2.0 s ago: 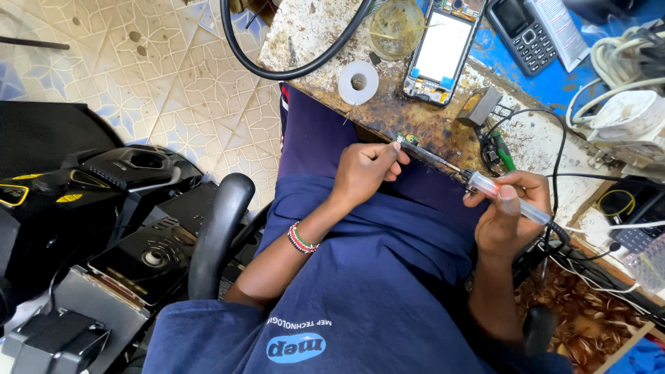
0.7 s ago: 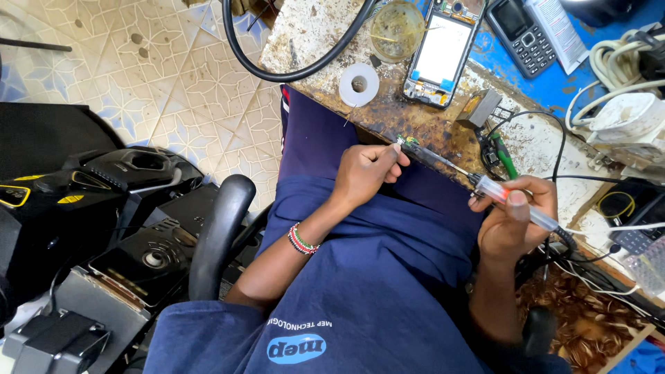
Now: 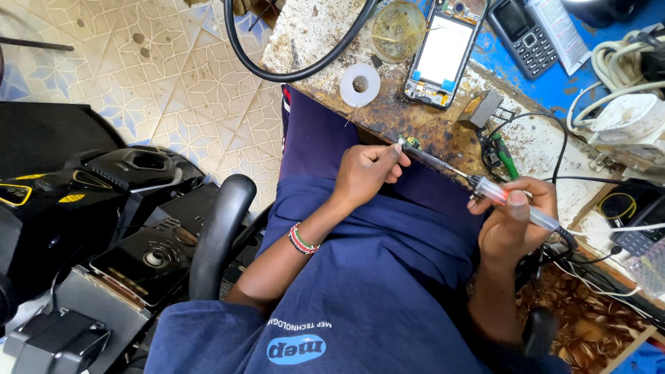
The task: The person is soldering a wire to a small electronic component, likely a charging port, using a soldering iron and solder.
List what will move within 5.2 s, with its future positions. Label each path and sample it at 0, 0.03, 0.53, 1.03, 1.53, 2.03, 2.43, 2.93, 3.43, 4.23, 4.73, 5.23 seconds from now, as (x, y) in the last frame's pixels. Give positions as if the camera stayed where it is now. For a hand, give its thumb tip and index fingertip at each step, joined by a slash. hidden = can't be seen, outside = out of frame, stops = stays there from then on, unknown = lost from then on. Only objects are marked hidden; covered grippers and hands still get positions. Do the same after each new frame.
soldering iron with clear handle: (490, 190) (491, 190) (541, 231) outside (414, 184) (407, 179) (406, 176) (485, 183) stops
right hand: (516, 193)/(510, 189) (518, 193)/(511, 189) (566, 284)/(565, 229) outside (413, 185)/(418, 169) (403, 177)/(406, 163) (403, 174)/(407, 163) (504, 179)/(496, 178) stops

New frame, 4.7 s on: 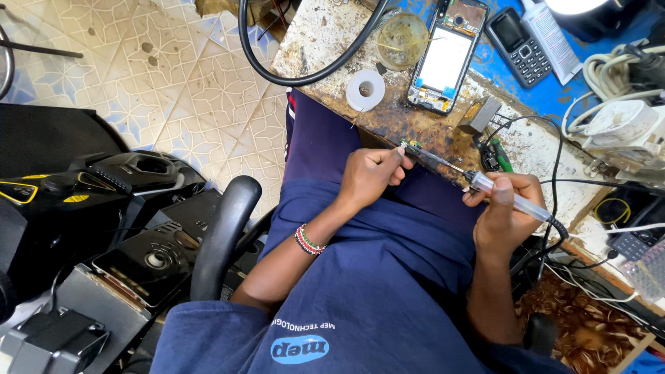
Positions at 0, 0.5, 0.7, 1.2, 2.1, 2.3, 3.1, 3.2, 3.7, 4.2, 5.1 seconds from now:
soldering iron with clear handle: (485, 184) (485, 183) (485, 184) (487, 183) (412, 180) (412, 180) (459, 185) (435, 188) (412, 178) (434, 180) (485, 167)
right hand: (501, 179)/(494, 179) (505, 177)/(496, 181) (504, 178)/(494, 179) (506, 177)/(496, 178) (414, 182)/(420, 168) (413, 182)/(418, 169) (454, 192)/(464, 176) (433, 195)/(447, 179) (413, 183)/(420, 167) (442, 186)/(447, 176) (499, 159)/(500, 165)

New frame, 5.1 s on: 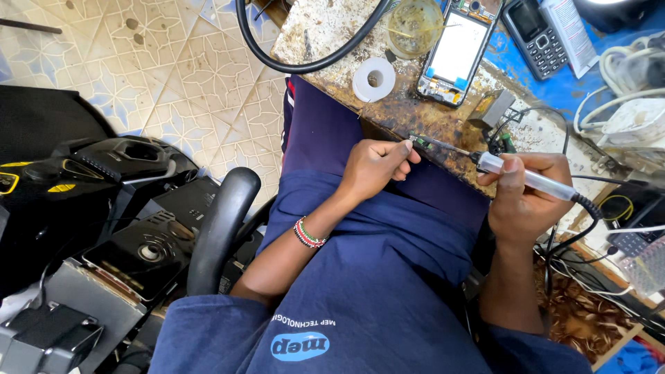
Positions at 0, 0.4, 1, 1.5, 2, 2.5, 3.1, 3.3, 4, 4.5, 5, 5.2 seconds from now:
soldering iron with clear handle: (497, 165) (496, 165) (496, 164) (497, 160) (494, 160) (499, 162) (427, 168) (422, 168) (422, 170) (426, 171) (491, 165) (489, 164)
right hand: (514, 158)/(512, 164) (515, 156)/(512, 163) (513, 155)/(510, 163) (516, 146)/(511, 157) (509, 149)/(508, 160) (516, 151)/(517, 163) (425, 171)/(429, 157) (420, 171)/(425, 156) (419, 175)/(423, 160) (424, 175)/(431, 161) (507, 154)/(505, 160) (503, 156)/(503, 160)

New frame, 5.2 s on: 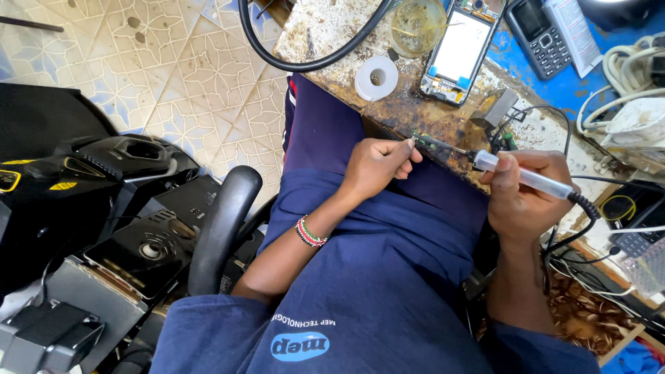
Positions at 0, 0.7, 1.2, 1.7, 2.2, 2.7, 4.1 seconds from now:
soldering iron with clear handle: (492, 163) (493, 165) (492, 165) (491, 165) (593, 227) outside outside
small green circuit board: (421, 139) (421, 139) (420, 139) (419, 139) (421, 141) (433, 135) (496, 197)
left hand: (412, 140)/(419, 163) (412, 140)/(419, 162) (411, 139)/(419, 162) (411, 140)/(418, 163) (412, 141)/(417, 163) (420, 139)/(424, 160) outside/(649, 229)
right hand: (507, 155)/(506, 159) (507, 158)/(509, 159) (505, 159)/(506, 160) (504, 158)/(506, 159) (593, 268)/(602, 238) outside outside

